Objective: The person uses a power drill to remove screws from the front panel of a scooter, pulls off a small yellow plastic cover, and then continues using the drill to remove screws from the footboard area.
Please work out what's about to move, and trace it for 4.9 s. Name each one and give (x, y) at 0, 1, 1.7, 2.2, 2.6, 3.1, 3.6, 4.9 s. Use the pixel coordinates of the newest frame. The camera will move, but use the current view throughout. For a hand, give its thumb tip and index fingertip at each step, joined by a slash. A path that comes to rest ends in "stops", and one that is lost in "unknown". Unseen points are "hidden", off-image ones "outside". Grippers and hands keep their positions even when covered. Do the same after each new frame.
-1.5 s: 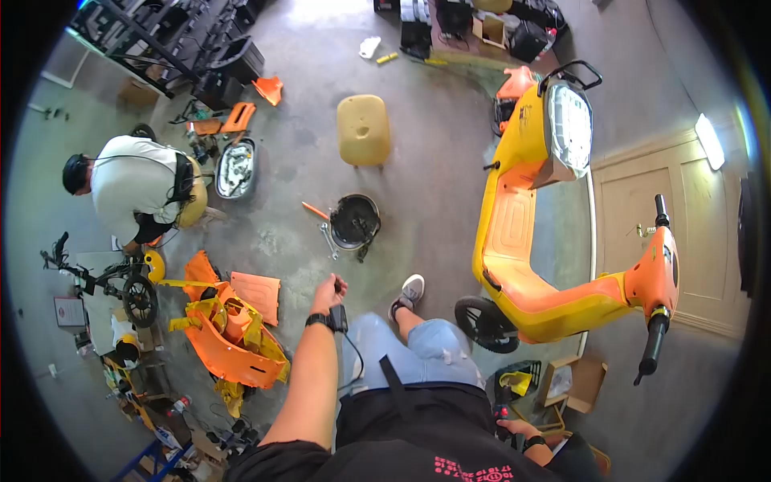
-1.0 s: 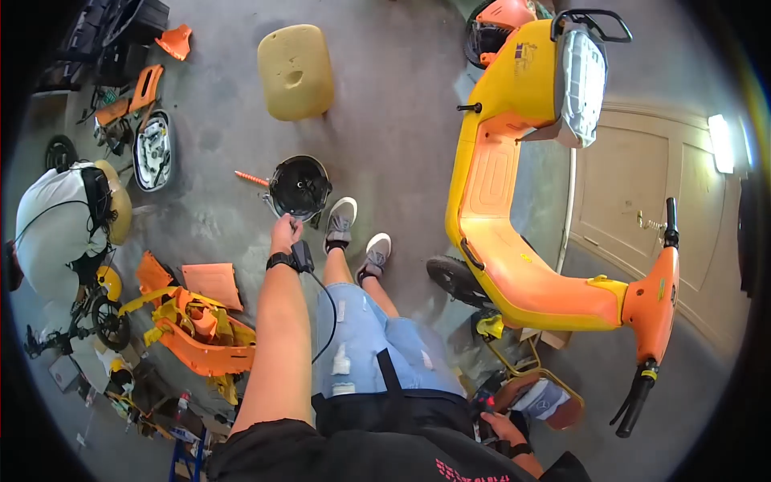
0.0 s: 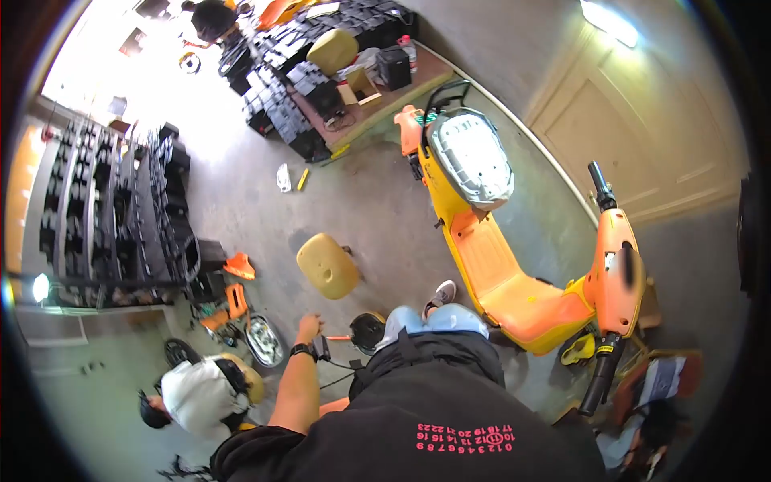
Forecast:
blue and black cordless drill: (499, 391) (450, 347) (421, 267) (439, 273) (421, 267) (439, 275) (451, 279) (448, 272)
stool with yellow padded seat: (328, 265) hidden (322, 267) (313, 270) (311, 259) (328, 267) (340, 286) hidden
left hand: (317, 319)/(321, 314) (420, 198)/(420, 203) (359, 269)/(371, 268) (346, 266)/(358, 269) (345, 268)/(351, 274) (366, 277)/(366, 280) (377, 292)/(374, 295) (439, 211)/(440, 214)
right hand: (489, 415)/(487, 422) (439, 346)/(429, 352) (418, 267)/(411, 268) (434, 273)/(428, 272) (418, 264)/(411, 264) (438, 275)/(430, 274) (453, 280)/(445, 281) (443, 274)/(437, 270)

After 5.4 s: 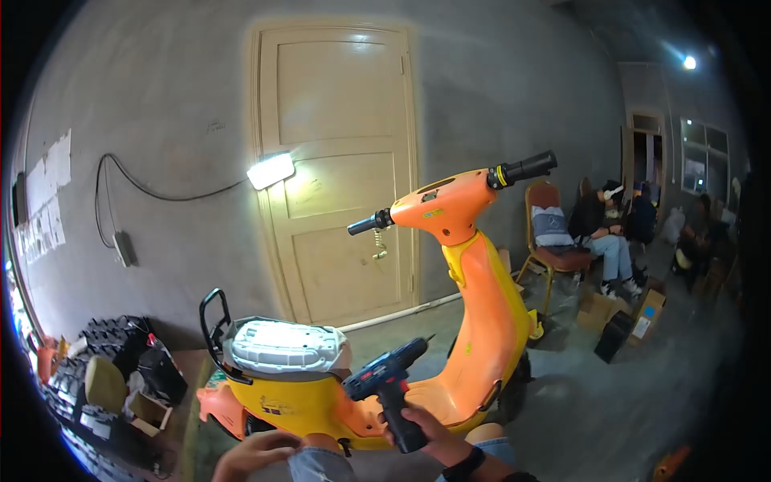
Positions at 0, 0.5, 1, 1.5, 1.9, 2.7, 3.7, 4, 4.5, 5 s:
blue and black cordless drill: (385, 380) (401, 360) (385, 349) (380, 348) (369, 351) (380, 353) (395, 308) (415, 284) (422, 268) (423, 266)
left hand: (292, 452)/(301, 443) (409, 382)/(421, 349) (393, 357)/(398, 348) (383, 352)/(392, 349) (373, 355)/(380, 351) (386, 357)/(393, 353) (407, 318)/(410, 302) (432, 298)/(429, 280) (437, 281)/(436, 268) (439, 279)/(436, 265)
right hand: (407, 411)/(386, 410) (423, 398)/(401, 387) (479, 321)/(482, 316) (544, 151)/(556, 147) (532, 151)/(542, 150) (529, 177)/(529, 176) (464, 220)/(472, 219) (463, 221)/(472, 222) stops

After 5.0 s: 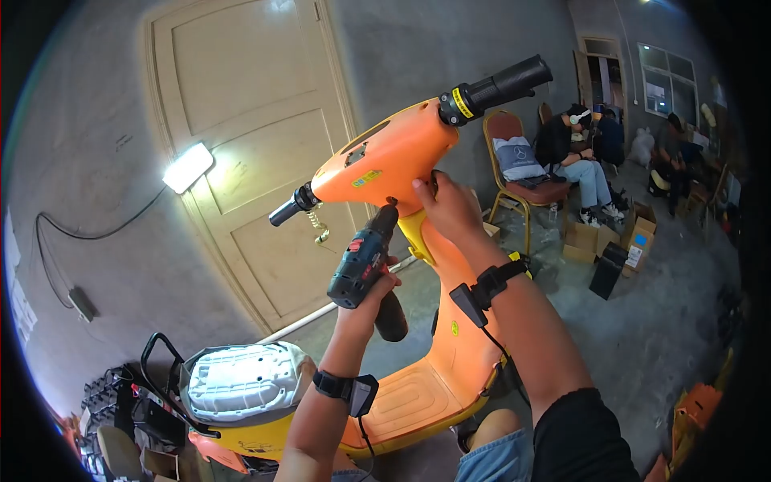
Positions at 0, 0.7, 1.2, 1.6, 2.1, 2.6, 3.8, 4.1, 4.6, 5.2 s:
blue and black cordless drill: (365, 263) (363, 264) (365, 264) (362, 264) (363, 265) (351, 252) (353, 251) (355, 259) (326, 311) (374, 370)
left hand: (393, 279)/(385, 256) (392, 276)/(385, 255) (393, 275)/(386, 257) (390, 272)/(382, 255) (392, 274)/(386, 257) (381, 265)/(372, 250) (379, 265)/(369, 247) (380, 273)/(371, 255) (355, 324)/(349, 305) (388, 376)/(387, 370)
right hand: (417, 183)/(432, 186) (417, 183)/(432, 186) (417, 182)/(432, 186) (417, 182)/(432, 183) (417, 182)/(429, 181) (416, 185)/(430, 184) (395, 194)/(382, 214) (399, 198)/(388, 204) (398, 198)/(387, 204) (391, 205)/(387, 219)

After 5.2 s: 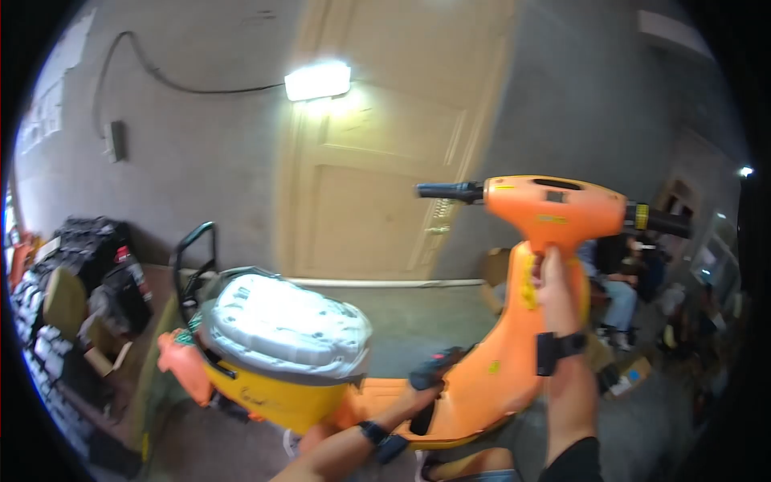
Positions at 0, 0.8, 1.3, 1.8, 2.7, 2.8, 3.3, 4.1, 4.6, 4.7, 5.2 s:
blue and black cordless drill: (432, 375) (419, 364) (414, 364) (416, 365) (417, 367) (417, 369) (415, 370) (416, 368) (433, 355) (440, 345) (464, 322)
left hand: (444, 386)/(444, 380) (434, 374)/(434, 367) (432, 375)/(429, 368) (431, 372)/(428, 368) (430, 375)/(428, 370) (430, 375)/(429, 371) (431, 379)/(426, 372) (430, 376)/(430, 372) (444, 369)/(448, 358) (454, 359)/(457, 345) (476, 335)/(482, 317)
right hand: (548, 248)/(540, 257) (550, 252)/(550, 244) (547, 255)/(548, 250) (549, 240)/(548, 235) (548, 253)/(551, 248) (549, 255)/(551, 250) (546, 248)/(549, 244) (489, 335)/(488, 336) (478, 333)/(463, 338) (492, 322)/(470, 321) (511, 313)/(492, 305)

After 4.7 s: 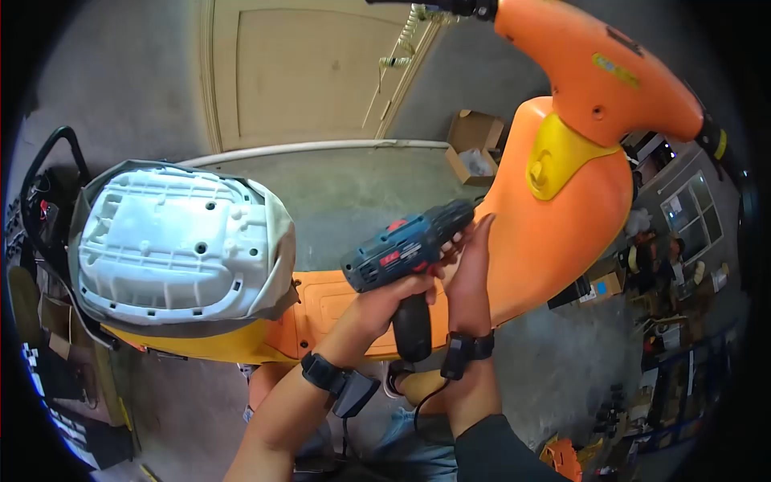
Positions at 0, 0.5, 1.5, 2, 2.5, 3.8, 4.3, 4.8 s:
blue and black cordless drill: (407, 253) (446, 211) (456, 212) (462, 205) (468, 201) (452, 214) (401, 220) (424, 248)
small yellow plastic hook cover: (541, 172) (541, 172) (541, 172) (541, 172) (541, 172) (530, 180) (497, 234) (485, 267)
left hand: (432, 282)/(436, 255) (469, 239)/(478, 207) (477, 238)/(490, 214) (486, 231)/(493, 218) (482, 234)/(491, 207) (460, 253)/(472, 211) (402, 264)/(424, 217) (431, 280)/(447, 242)
right hand: (488, 212)/(453, 206) (521, 205)/(491, 186) (526, 193)/(497, 188) (535, 198)/(513, 199) (550, 189)/(530, 183) (540, 191)/(528, 187) (513, 231)/(495, 238) (496, 262)/(479, 269)

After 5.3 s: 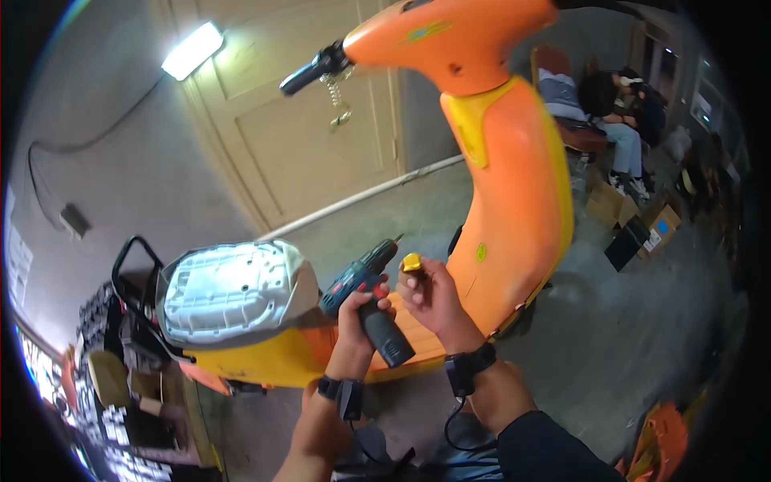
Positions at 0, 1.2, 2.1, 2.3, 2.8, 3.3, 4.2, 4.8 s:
blue and black cordless drill: (361, 287) (348, 293) (351, 290) (350, 289) (366, 299) (393, 309) (358, 300) (355, 297)
small yellow plastic hook cover: (412, 263) (386, 276) (375, 290) (377, 291) (385, 301) (404, 314) (384, 312) (428, 267)
left hand: (368, 295)/(382, 277) (352, 283)/(370, 277) (361, 281)/(375, 274) (355, 282)/(369, 274) (363, 290)/(383, 283) (391, 302)/(410, 296) (366, 299)/(383, 292) (367, 320)/(379, 294)
right hand: (425, 255)/(414, 270) (386, 280)/(386, 269) (435, 280)/(430, 271) (450, 271)/(443, 265) (604, 396)/(602, 394) outside (389, 317)/(382, 302) (440, 267)/(427, 273)

